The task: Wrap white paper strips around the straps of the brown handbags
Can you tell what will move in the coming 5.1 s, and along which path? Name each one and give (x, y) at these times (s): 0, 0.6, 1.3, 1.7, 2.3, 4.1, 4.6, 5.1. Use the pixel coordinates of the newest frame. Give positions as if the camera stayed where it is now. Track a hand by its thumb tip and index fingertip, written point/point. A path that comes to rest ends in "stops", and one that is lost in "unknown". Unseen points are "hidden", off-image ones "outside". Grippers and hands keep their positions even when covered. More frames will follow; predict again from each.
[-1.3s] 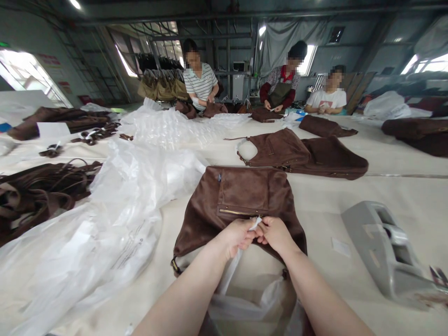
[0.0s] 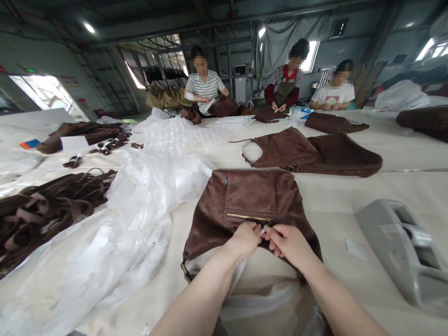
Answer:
brown handbag: (251, 207) (251, 207) (252, 212) (244, 220) (422, 199) hidden hidden hidden
brown handbag: (284, 149) (284, 149) (284, 149) (284, 149) (284, 149) (292, 178) (264, 255) (271, 225)
long white paper strip: (264, 231) (263, 265) (270, 271) (248, 253) (362, 216) hidden hidden hidden
left hand: (262, 226)/(263, 238) (277, 247)/(281, 259) (187, 199)/(184, 200) (184, 196)/(185, 194) (207, 196)/(212, 196) (205, 200)/(216, 202) (211, 195)/(219, 195) (226, 206)/(221, 194)
right hand: (264, 229)/(266, 242) (271, 220)/(266, 229) (292, 214)/(298, 217) (292, 224)/(278, 229) outside (344, 153)/(325, 162) (297, 234)/(292, 207) (254, 239)/(251, 212)

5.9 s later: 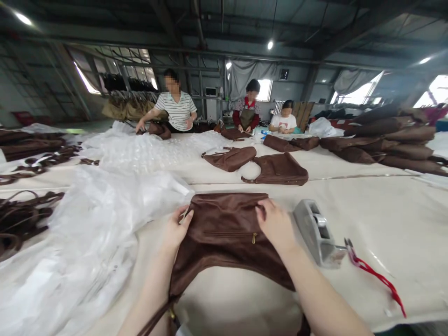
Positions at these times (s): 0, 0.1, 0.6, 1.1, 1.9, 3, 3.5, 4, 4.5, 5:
small white paper piece: hidden hidden (271, 216) (248, 232) (240, 248) (243, 246) (243, 246) (242, 243) (243, 241) (242, 239)
left hand: (192, 212)/(190, 207) (196, 213)/(194, 205) (254, 216)/(257, 224) (251, 229)/(247, 233) (238, 247)/(237, 251) (241, 245)/(244, 253) (245, 241)/(246, 250) (240, 242)/(243, 248) (239, 241)/(243, 243) (241, 242)/(243, 244)
right hand: (259, 213)/(257, 208) (283, 221)/(281, 221) (279, 220)/(274, 219) (257, 230)/(251, 228) (251, 244)/(252, 249) (249, 248)/(248, 252) (250, 248)/(246, 253) (249, 243)/(248, 243) (248, 239)/(246, 242) (248, 239)/(245, 238)

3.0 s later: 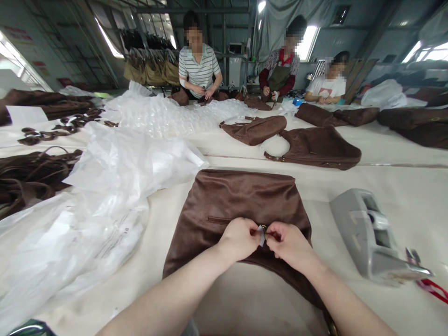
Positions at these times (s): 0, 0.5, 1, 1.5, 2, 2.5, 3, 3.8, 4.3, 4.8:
small white paper piece: (261, 235) (261, 234) (261, 231) (261, 229) (261, 226) (257, 226) (260, 229) stops
piece of clear tape: hidden hidden hidden hidden hidden hidden hidden hidden (408, 268) (411, 280)
left hand: (259, 234)/(262, 242) (265, 229)/(264, 239) (257, 228)/(261, 237) (257, 228)/(262, 231) (259, 230)/(261, 232) (256, 227)/(261, 229) (258, 231)/(263, 229) (260, 233)/(260, 235) stops
right hand: (269, 238)/(267, 243) (270, 239)/(265, 244) (270, 233)/(267, 233) (269, 228)/(265, 231) (269, 228)/(265, 226) (267, 227)/(262, 230) (271, 237)/(265, 237) (431, 253)/(422, 249) (420, 262)/(406, 259) (414, 286)/(406, 288)

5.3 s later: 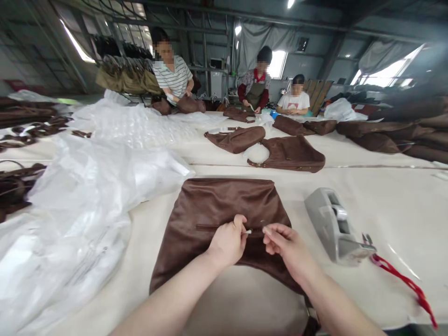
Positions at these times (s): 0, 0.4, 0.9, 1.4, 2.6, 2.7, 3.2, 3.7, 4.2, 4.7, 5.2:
small white paper piece: (248, 231) (246, 232) (248, 235) (250, 234) hidden hidden (244, 236) (255, 233) (254, 238) (255, 236) (256, 235)
piece of clear tape: (260, 228) (249, 233) hidden hidden hidden hidden hidden hidden hidden hidden hidden
left hand: (243, 235)/(247, 224) (243, 234)/(247, 228) (248, 235)/(252, 237) (247, 236)/(252, 236) (245, 237)/(252, 242) (245, 235)/(250, 238) (244, 225)/(246, 225) (251, 225)/(251, 223) (251, 227)/(250, 225) (254, 228)/(252, 228) (255, 226)/(250, 224)
right hand: (267, 230)/(267, 236) (248, 235)/(250, 240) (245, 237)/(246, 244) (255, 237)/(258, 241) (254, 231)/(252, 241) (252, 232)/(253, 243) (246, 241)/(245, 245) (258, 238)/(254, 244) (256, 241)/(253, 250) (258, 230)/(256, 243) (257, 238)/(259, 247)

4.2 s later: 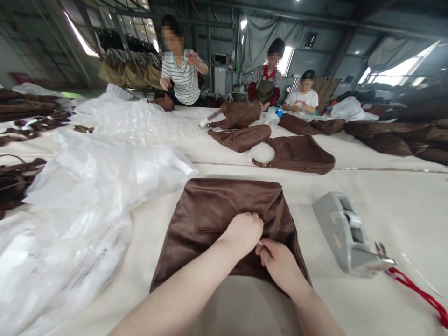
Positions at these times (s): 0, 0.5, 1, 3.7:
left hand: (257, 231)/(256, 230) (261, 234)/(258, 233) (261, 231)/(256, 229) (240, 299)/(247, 273)
right hand: (262, 247)/(259, 257) (264, 235)/(262, 248) (263, 244)/(265, 253) (227, 234)/(218, 238)

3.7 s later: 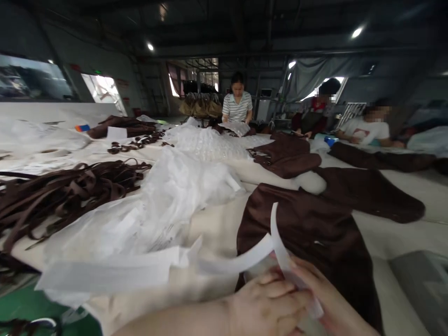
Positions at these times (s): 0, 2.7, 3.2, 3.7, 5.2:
long white paper strip: (281, 252) hidden hidden hidden (199, 327)
bunch of white paper strips: (154, 266) (188, 248) (211, 240) (216, 221) (224, 213)
right hand: (288, 258)/(275, 259) (210, 244)/(205, 246) (221, 248)/(220, 249) (215, 210)/(221, 213) (269, 299)/(263, 291)

